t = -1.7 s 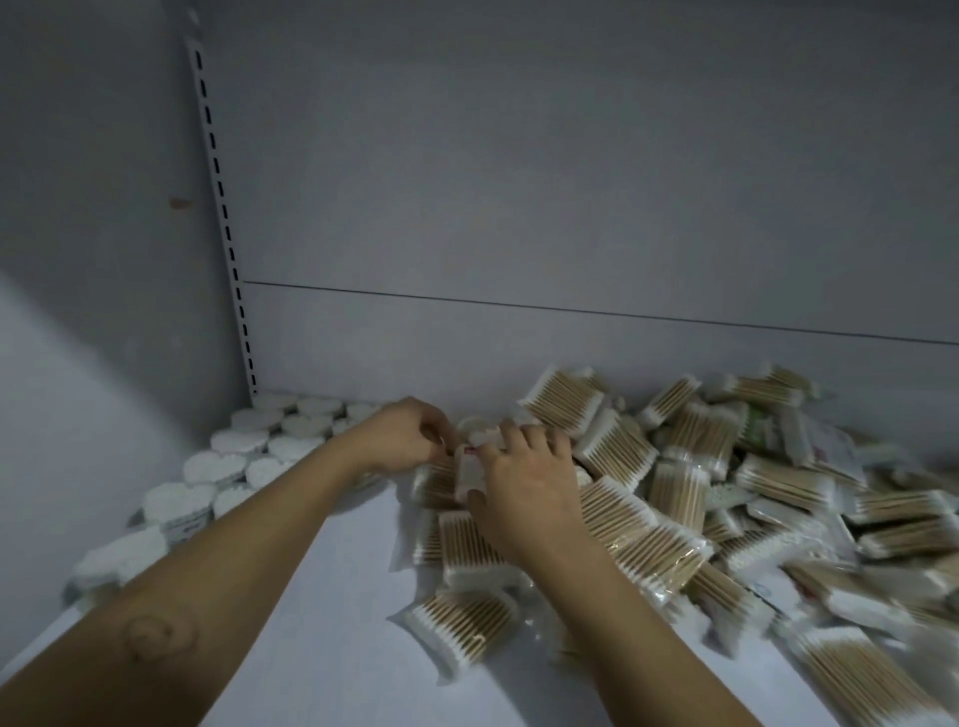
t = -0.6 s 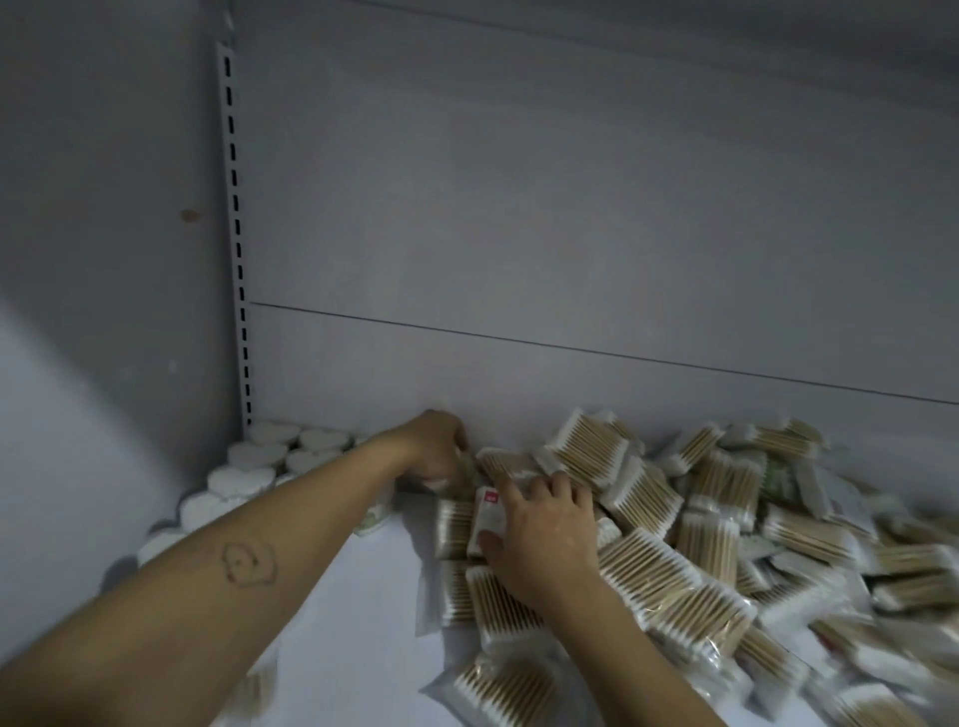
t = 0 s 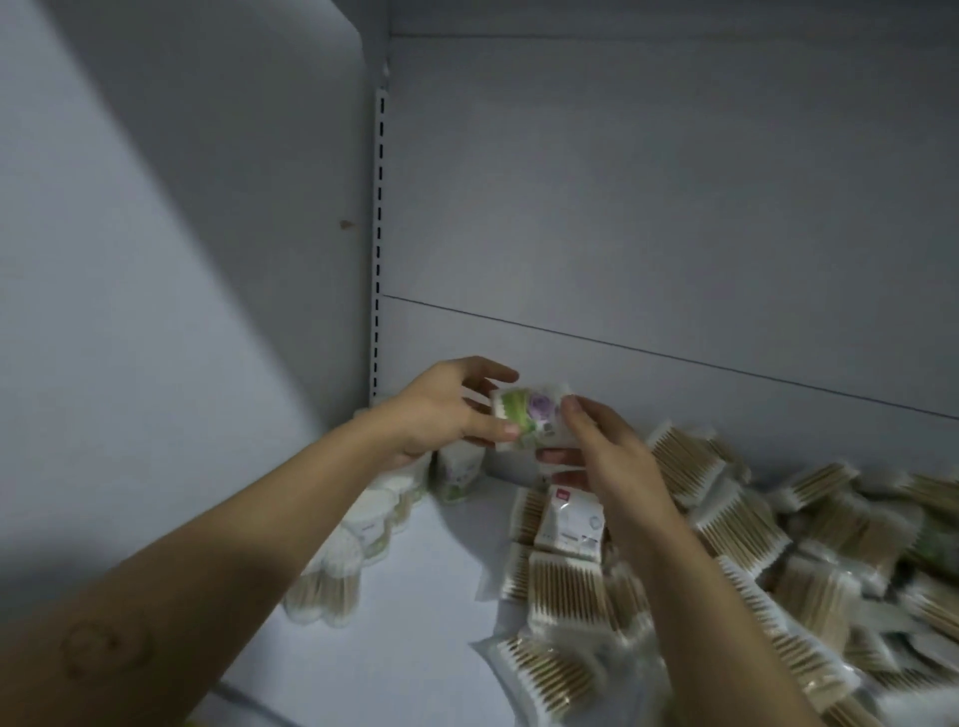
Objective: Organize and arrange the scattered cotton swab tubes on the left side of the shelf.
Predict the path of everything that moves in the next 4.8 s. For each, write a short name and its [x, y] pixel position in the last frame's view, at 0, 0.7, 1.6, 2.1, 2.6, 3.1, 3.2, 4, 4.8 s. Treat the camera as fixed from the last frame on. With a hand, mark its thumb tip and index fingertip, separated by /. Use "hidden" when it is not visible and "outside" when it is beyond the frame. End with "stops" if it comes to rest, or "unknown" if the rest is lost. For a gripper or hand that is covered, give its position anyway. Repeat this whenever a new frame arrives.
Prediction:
heart-shaped cotton swab tube: [527, 415] [455, 489] [439, 491] hidden hidden hidden hidden [444, 473] [444, 473]
heart-shaped cotton swab tube: hidden hidden [562, 481] [562, 481] [543, 483] [511, 521] [512, 510] [422, 531] [419, 515]
left hand: [514, 437]/[520, 382] [408, 440]/[421, 422] [430, 446]/[461, 438] [509, 506]/[526, 477] [549, 517]/[546, 461] [539, 465]/[499, 450] [522, 456]/[496, 462] [382, 488]/[397, 465] [404, 483]/[418, 456]
right hand: [559, 401]/[556, 401] [435, 490]/[471, 450] [423, 512]/[430, 457] [485, 612]/[515, 546] [538, 592]/[556, 535] [507, 565]/[533, 464] [495, 550]/[520, 452] [437, 554]/[436, 483] [423, 574]/[420, 488]

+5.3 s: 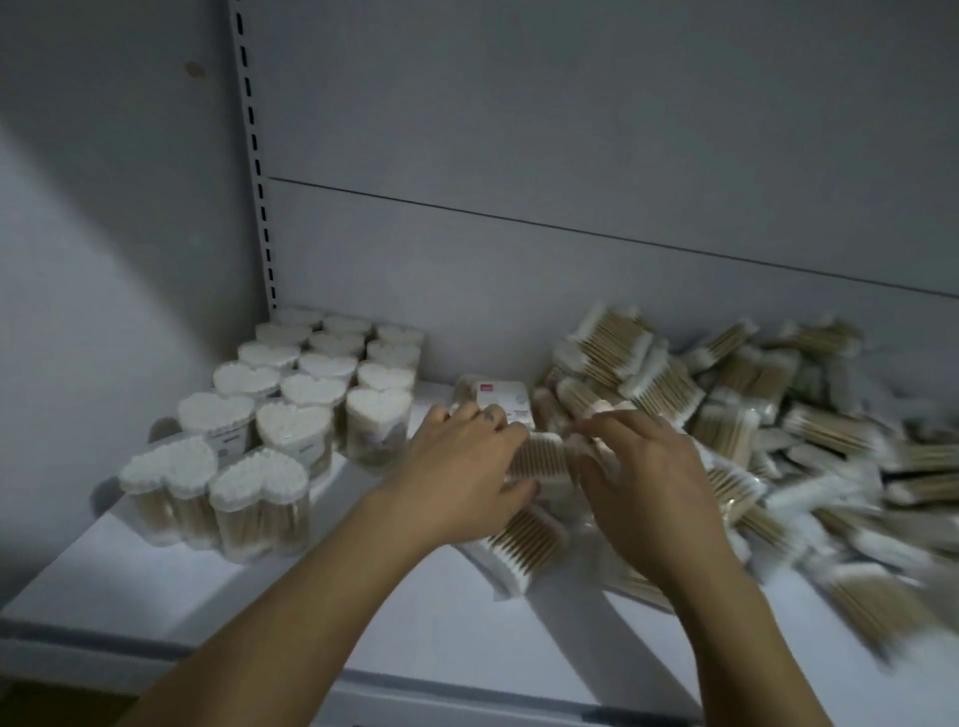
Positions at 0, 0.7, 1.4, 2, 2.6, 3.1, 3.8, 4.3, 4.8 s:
heart-shaped cotton swab tube: [581, 399] [581, 399] [587, 402] [591, 406] [475, 423] [369, 461] [363, 474] [364, 446] [364, 446]
heart-shaped cotton swab tube: hidden hidden hidden hidden [648, 467] [648, 467] [648, 467] [648, 467] [676, 466]
flat cotton swab packet: [653, 449] [651, 442] [505, 354] [454, 404] stops
left hand: [537, 471]/[522, 432] [523, 471]/[535, 427] [489, 446]/[482, 379] [514, 446]/[517, 433] [373, 445]/[388, 400] [294, 421]/[311, 383] [356, 411]/[365, 379] [626, 468]/[617, 448] [696, 450]/[647, 441]
right hand: [584, 458]/[576, 436] [637, 470]/[676, 414] [501, 392]/[514, 310] [595, 426]/[619, 398] [453, 430]/[480, 389] [344, 484]/[362, 425] [380, 476]/[352, 430] [692, 478]/[671, 428] [716, 496]/[705, 434]

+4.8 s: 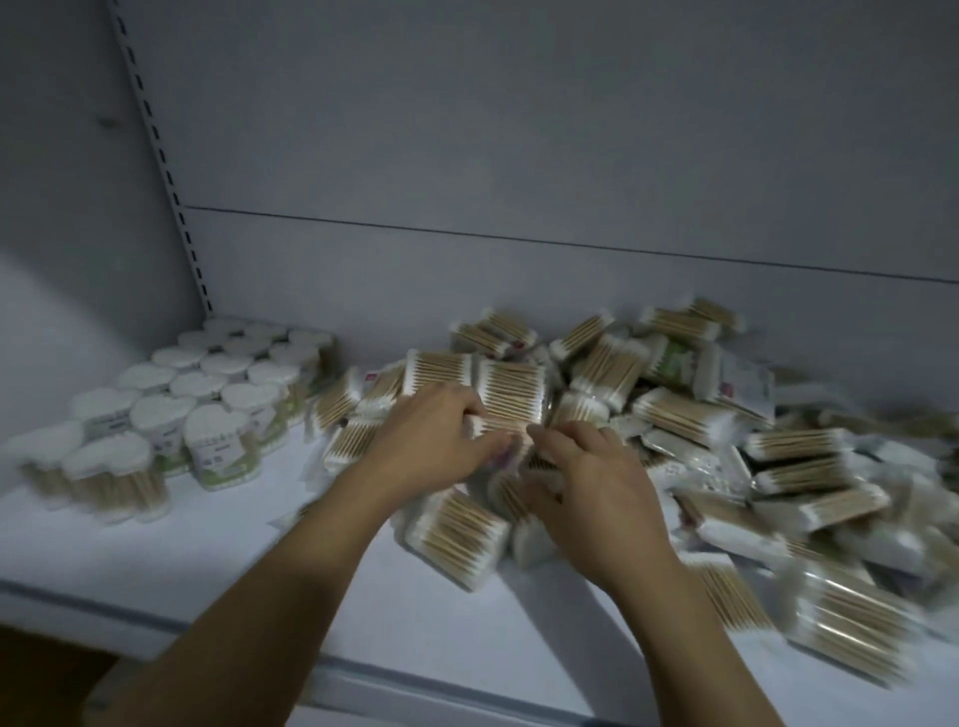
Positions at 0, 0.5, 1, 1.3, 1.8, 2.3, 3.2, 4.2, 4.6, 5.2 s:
heart-shaped cotton swab tube: [502, 448] [419, 428] [199, 503] [192, 478] [153, 495] [132, 495] [141, 483] [141, 483] hidden hidden
bunch of cotton swab packets: hidden hidden hidden hidden hidden hidden hidden [444, 374] [444, 374] [406, 348]
left hand: [515, 431]/[481, 425] [396, 406]/[407, 415] [243, 528]/[191, 500] [117, 520]/[101, 494] [85, 495]/[96, 471] [115, 509]/[116, 466] [155, 494]/[147, 468] [340, 404]/[342, 369] [374, 406]/[383, 380] [364, 395]/[386, 379]
right hand: [523, 475]/[528, 417] [442, 445]/[438, 390] [202, 467]/[229, 468] [209, 459]/[223, 448] [165, 502]/[157, 469] [149, 485]/[170, 414] [193, 448]/[193, 437] [379, 454]/[381, 407] [358, 497]/[369, 368] [386, 370]/[389, 347]

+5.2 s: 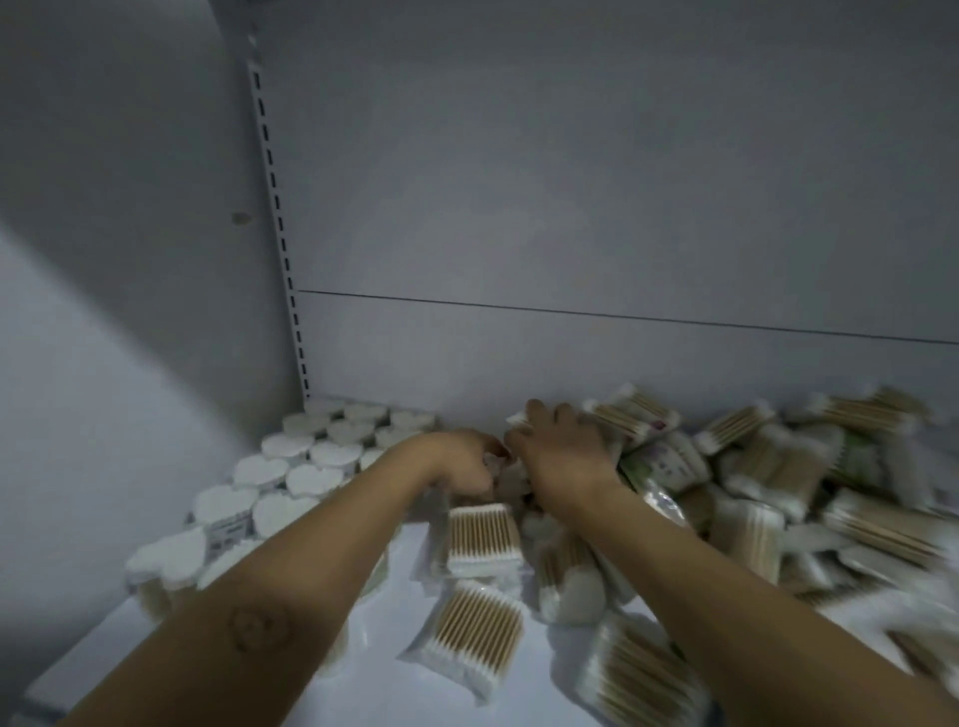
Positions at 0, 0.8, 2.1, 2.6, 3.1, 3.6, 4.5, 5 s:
heart-shaped cotton swab tube: [860, 457] [860, 457] [860, 457] [882, 443] [907, 427] [705, 342] [477, 434] [460, 452]
bunch of cotton swab packets: [524, 435] [637, 376] hidden hidden hidden hidden hidden hidden
left hand: [491, 491]/[506, 469] [522, 460]/[520, 445] outside [879, 479]/[880, 414] [910, 454]/[889, 387] [742, 391]/[680, 335] [474, 445]/[479, 399] [473, 442]/[472, 407]
right hand: [513, 462]/[512, 435] [647, 395]/[635, 368] outside outside outside [754, 334]/[731, 311] [508, 482]/[503, 451] [508, 525]/[512, 463]

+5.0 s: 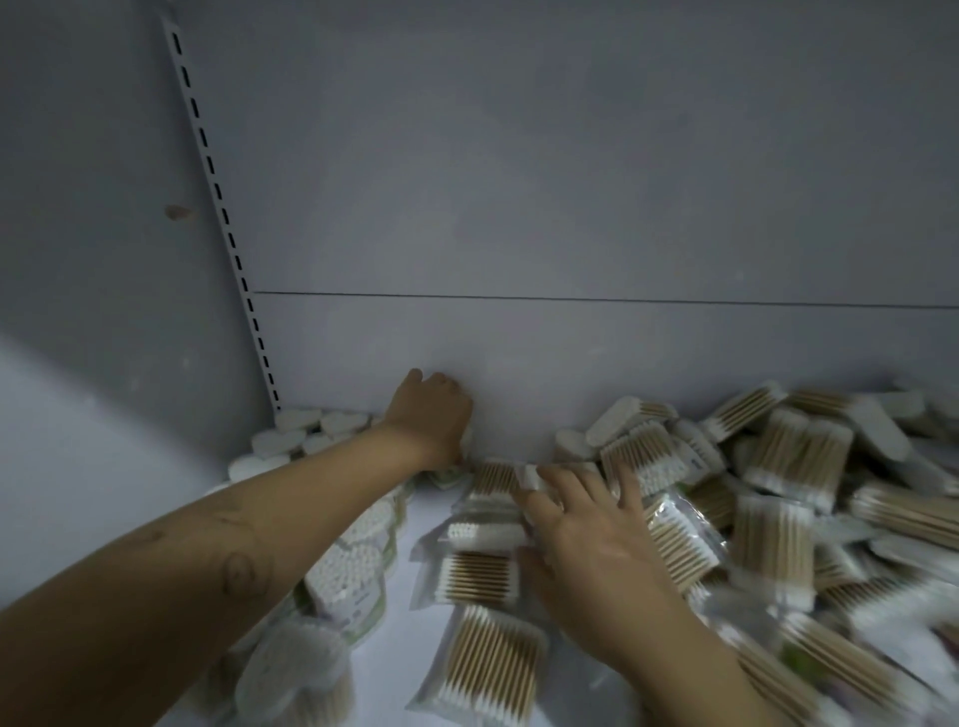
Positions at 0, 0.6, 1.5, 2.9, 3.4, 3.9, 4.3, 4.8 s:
handful of flat swab packets: [496, 486] [496, 486] [482, 483] [612, 477] [751, 466] outside outside hidden
handful of flat swab packets: [487, 664] [487, 664] [487, 664] [534, 651] [548, 457] outside outside outside
left hand: [463, 446]/[459, 408] [492, 547]/[515, 473] [508, 608]/[506, 526] outside/[537, 582] [603, 518]/[538, 419] outside outside [864, 477]/[843, 371]
right hand: [514, 545]/[511, 472] [522, 539]/[535, 467] [491, 498]/[474, 444] [617, 521]/[594, 436] [749, 516]/[725, 407] outside outside [954, 560]/[933, 459]

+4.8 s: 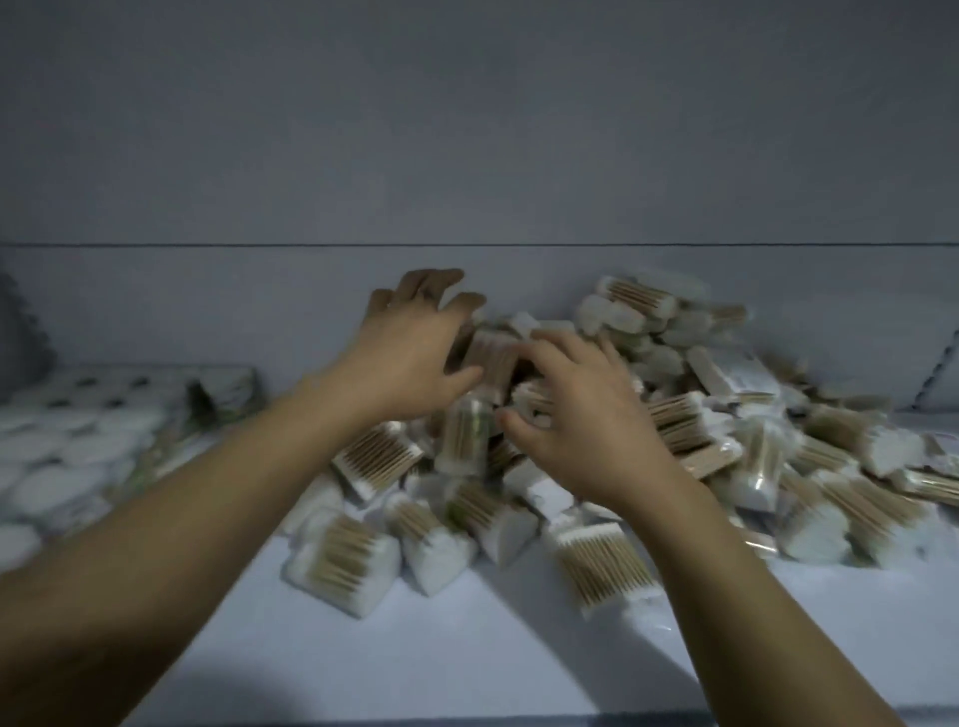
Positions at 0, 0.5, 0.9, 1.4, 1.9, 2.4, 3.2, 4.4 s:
heart-shaped cotton swab tube: hidden hidden [387, 401] [247, 378] [226, 430] [218, 425] [195, 420] [195, 420]
left hand: [484, 367]/[481, 289] [413, 479]/[405, 433] [410, 442]/[379, 358] [219, 363]/[201, 374] [235, 418]/[207, 388] [218, 407]/[203, 384] [312, 440]/[310, 421] [288, 491]/[289, 487]
right hand: [495, 410]/[507, 345] [419, 450]/[444, 401] [406, 367]/[418, 368] [260, 370]/[268, 349] [261, 490]/[265, 468] [250, 461]/[284, 462] [371, 415]/[351, 398] [304, 560]/[305, 495]

